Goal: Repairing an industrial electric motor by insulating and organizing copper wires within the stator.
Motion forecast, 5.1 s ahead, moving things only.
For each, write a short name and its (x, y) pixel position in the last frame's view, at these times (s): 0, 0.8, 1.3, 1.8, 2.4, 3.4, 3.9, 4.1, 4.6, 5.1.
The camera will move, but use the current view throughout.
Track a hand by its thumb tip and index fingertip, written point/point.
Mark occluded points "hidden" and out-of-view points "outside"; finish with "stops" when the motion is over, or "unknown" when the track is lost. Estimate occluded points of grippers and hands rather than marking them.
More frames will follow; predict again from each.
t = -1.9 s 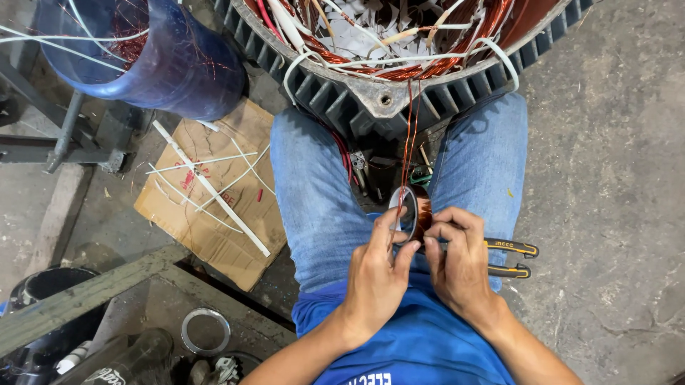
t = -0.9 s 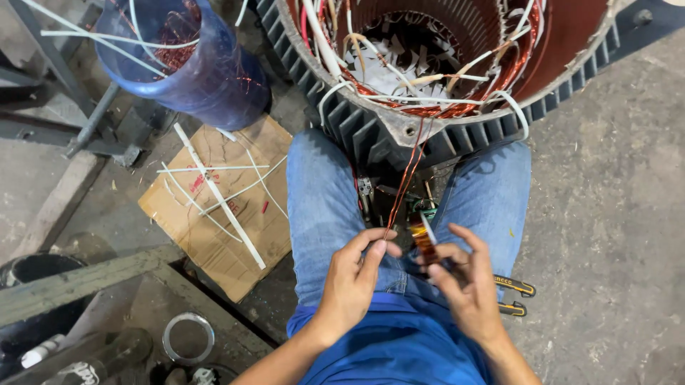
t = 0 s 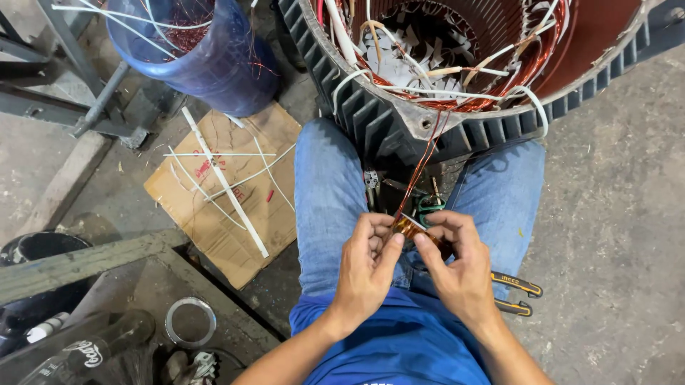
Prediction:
amber insulating tape roll: (415, 231) (416, 235) (413, 232) (413, 236) (410, 237) (410, 229) (410, 223) (409, 223) (383, 219) (387, 225)
twisted copper wire lead: (415, 180) (415, 179) (409, 181) (416, 179) (414, 180) (415, 180) (417, 180) (418, 179) (419, 182) (440, 168)
left hand: (401, 241)/(396, 225) (391, 228)/(392, 232) (376, 224)/(387, 228) (397, 233)/(394, 232) (390, 226)/(388, 233) (382, 232)/(390, 228) (387, 233)/(393, 236) (397, 235)/(394, 238) (394, 228)/(393, 236) (399, 241)/(395, 245)
right hand: (420, 242)/(433, 218) (418, 248)/(430, 223) (430, 241)/(439, 222) (424, 239)/(431, 219) (416, 244)/(424, 223) (405, 228)/(402, 218) (397, 227)/(398, 218) (397, 226)/(397, 216) (418, 224)/(422, 210) (427, 246)/(402, 230)

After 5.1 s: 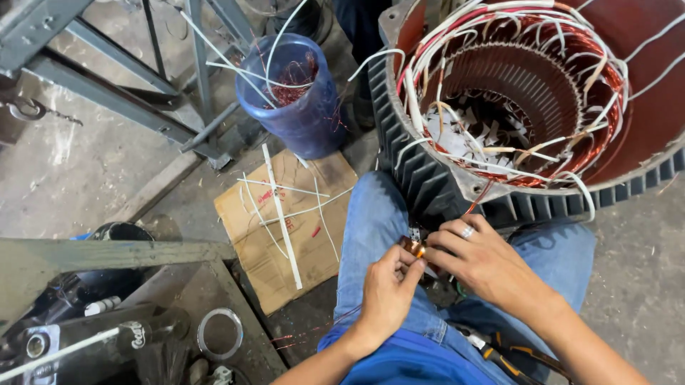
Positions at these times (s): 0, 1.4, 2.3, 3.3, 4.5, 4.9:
amber insulating tape roll: (413, 248) (366, 219) (415, 287) (346, 219) (375, 222) (375, 233)
twisted copper wire lead: (471, 209) (445, 201) (432, 222) (432, 202) (402, 237) (446, 197)
left hand: (421, 267)/(416, 270) (399, 257)/(397, 258) (408, 257)/(403, 259) (389, 253)/(384, 257) (393, 240)/(398, 245) (398, 239)/(400, 250)
right hand: (445, 273)/(426, 252) (356, 236)/(348, 205) (416, 317)/(417, 310) (353, 222)/(346, 188) (390, 203)/(390, 191) (357, 230)/(350, 198)

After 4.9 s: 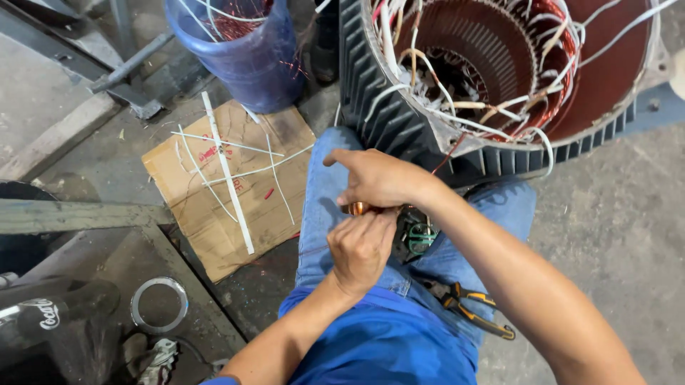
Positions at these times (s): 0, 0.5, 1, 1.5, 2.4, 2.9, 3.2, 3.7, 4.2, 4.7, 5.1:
amber insulating tape roll: (359, 205) (324, 184) (392, 273) (394, 250) (340, 213) (361, 246) (399, 268) (347, 169) (339, 189) (342, 208) (383, 259)
twisted copper wire lead: (441, 164) (419, 168) (417, 185) (409, 182) (415, 169) (411, 190) (408, 181) (398, 176) (385, 194) (408, 179) (407, 180)
left hand: (390, 210)/(393, 222) (373, 232)/(371, 238) (376, 223)/(396, 218) (380, 216)/(380, 208) (374, 209)/(376, 216) (382, 233)/(381, 231) (392, 213)/(394, 213) (372, 187)/(375, 184) (376, 198)/(374, 198) (369, 215)/(371, 208) (386, 212)/(388, 212)
right hand: (340, 203)/(329, 167) (319, 207)/(304, 154) (404, 336)/(427, 297) (407, 272)/(393, 257) (313, 218)/(290, 191) (368, 314)/(379, 276) (397, 311)/(411, 277) (421, 204)/(414, 180) (325, 190)/(307, 161) (335, 258)/(337, 215) (392, 304)/(394, 297)

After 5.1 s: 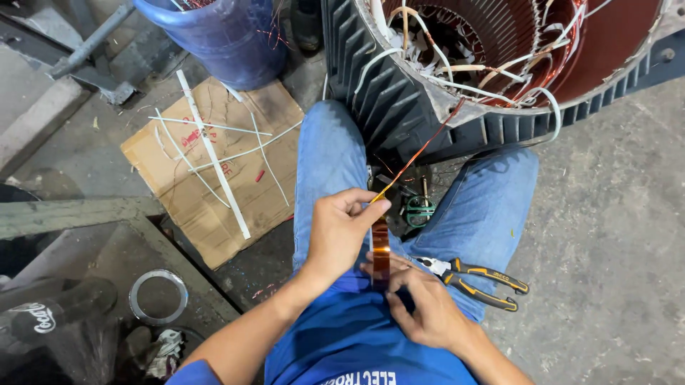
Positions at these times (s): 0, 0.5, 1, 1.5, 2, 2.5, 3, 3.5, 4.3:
amber insulating tape roll: (380, 255) (332, 167) (310, 185) (317, 225) (390, 264) (323, 162) (338, 198) (309, 160) (393, 271)
twisted copper wire lead: (402, 171) (371, 187) (367, 194) (393, 184) (402, 181) (365, 184) (423, 149) (410, 154) (418, 167)
left hand: (382, 206)/(383, 206) (355, 186)/(356, 190) (351, 199)/(351, 211) (363, 237)/(361, 219) (386, 220)/(391, 211) (351, 197)/(350, 199) (369, 201)/(372, 199) (358, 224)/(360, 231) (381, 201)/(399, 204)
right hand: (391, 301)/(393, 294) (366, 173)/(369, 138) (298, 189)/(279, 172) (312, 270)/(300, 242) (398, 308)/(414, 298) (352, 172)/(353, 137) (314, 191)/(300, 170) (303, 192)/(276, 130) (399, 336)/(413, 298)

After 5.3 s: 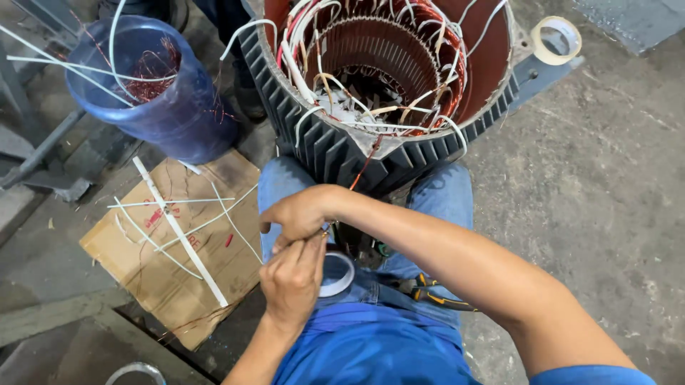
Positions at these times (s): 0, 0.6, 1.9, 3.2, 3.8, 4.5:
amber insulating tape roll: (333, 275) (267, 231) (288, 228) (317, 299) (275, 222) (289, 233)
twisted copper wire lead: (356, 180) (352, 173) (322, 225) (337, 208) (315, 229) (314, 234)
left hand: (322, 235)/(322, 239) (320, 238)/(309, 235) (317, 238)/(319, 228) (307, 245)/(330, 250) (307, 244)/(306, 231) (304, 240)/(308, 240)
right hand: (279, 256)/(269, 235) (231, 217)/(213, 211) (293, 208)/(295, 181) (333, 350)/(342, 355) (330, 229)/(314, 214) (239, 234)/(243, 208)

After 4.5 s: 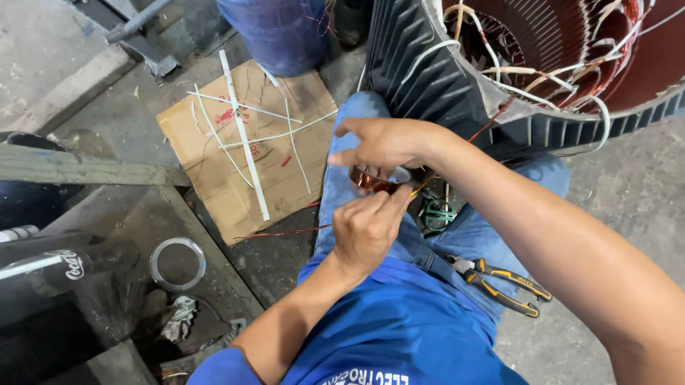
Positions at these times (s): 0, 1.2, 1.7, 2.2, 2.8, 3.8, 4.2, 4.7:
amber insulating tape roll: (377, 178) (406, 253) (392, 174) (370, 170) (372, 187) (405, 265) (402, 254) (384, 183)
twisted copper wire lead: (420, 187) (449, 177) (430, 183) (406, 182) (422, 182) (446, 178) (436, 179) (418, 191)
left hand: (407, 190)/(410, 190) (421, 208)/(421, 200) (414, 186)/(418, 177) (402, 184)/(402, 180) (401, 183)/(402, 181) (419, 211)/(424, 216) (407, 212)/(406, 210) (403, 194)/(399, 189)
right hand: (333, 160)/(338, 135) (416, 303)/(422, 285) (416, 158)/(416, 163) (419, 187)/(428, 190) (355, 194)/(338, 181) (414, 325)/(423, 316) (406, 302)/(410, 290) (415, 149)/(411, 130)

